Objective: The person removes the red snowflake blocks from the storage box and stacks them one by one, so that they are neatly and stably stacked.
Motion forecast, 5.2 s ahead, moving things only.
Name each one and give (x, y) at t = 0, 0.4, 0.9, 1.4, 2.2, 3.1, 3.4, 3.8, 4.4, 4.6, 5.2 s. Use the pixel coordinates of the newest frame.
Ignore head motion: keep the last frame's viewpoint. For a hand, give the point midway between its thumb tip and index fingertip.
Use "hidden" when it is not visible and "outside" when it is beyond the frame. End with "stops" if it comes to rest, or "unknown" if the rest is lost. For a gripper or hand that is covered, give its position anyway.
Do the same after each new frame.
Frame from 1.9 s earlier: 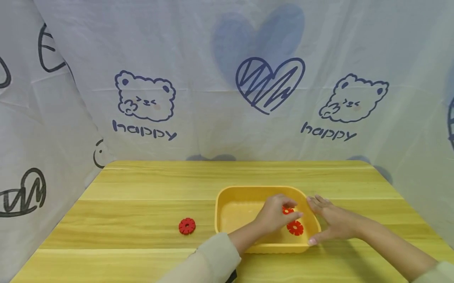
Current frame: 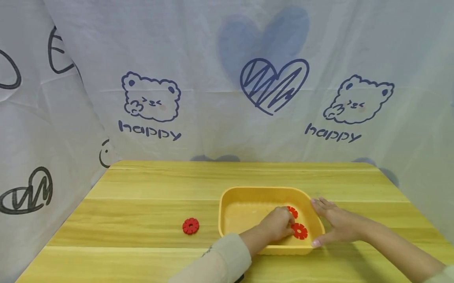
red snowflake block: (299, 231) (297, 231) (290, 227) (282, 217) (261, 217) (237, 212) (230, 213) (222, 212) (203, 209) (199, 212) (190, 221)
left hand: (288, 226) (284, 227) (279, 223) (272, 213) (254, 214) (230, 210) (223, 211) (216, 210) (198, 210) (194, 212) (186, 219)

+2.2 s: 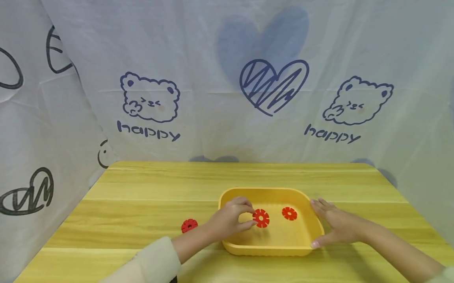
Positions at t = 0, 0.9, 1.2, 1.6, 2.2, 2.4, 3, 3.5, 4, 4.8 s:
red snowflake block: (261, 219) (236, 214) (229, 214) (222, 214) (202, 211) (198, 214) (190, 223) stops
left hand: (253, 215) (229, 212) (223, 212) (215, 212) (197, 211) (193, 213) (186, 220) (185, 224) stops

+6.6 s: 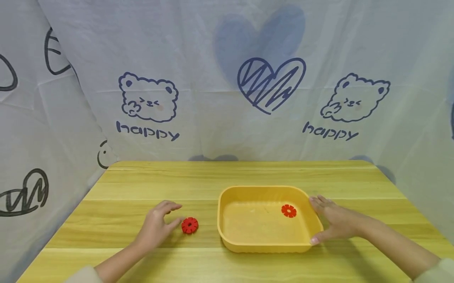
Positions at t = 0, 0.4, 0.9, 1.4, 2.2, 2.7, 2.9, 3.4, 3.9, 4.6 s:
left hand: (184, 210) (198, 201) (218, 196) (240, 192) (267, 190) (280, 191) (283, 192) (285, 199) (280, 206) (279, 210)

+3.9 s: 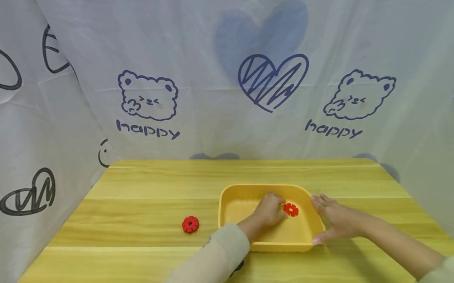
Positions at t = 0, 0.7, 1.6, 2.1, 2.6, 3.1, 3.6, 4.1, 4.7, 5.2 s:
red snowflake block: (291, 210) (292, 213) (284, 212) (282, 211) (271, 207) (262, 208) (254, 207) (247, 207) (237, 209) (223, 211)
left hand: (281, 205) (280, 209) (277, 208) (275, 207) (265, 204) (255, 205) (247, 205) (240, 205) (231, 208) (218, 210)

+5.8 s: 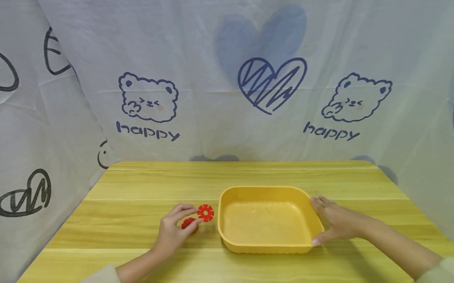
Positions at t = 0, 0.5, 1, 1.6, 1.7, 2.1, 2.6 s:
red snowflake block: (206, 213) (193, 218) (189, 224) (190, 225) (190, 225) (190, 226) hidden
left hand: (201, 212) (190, 216) (186, 222) stops

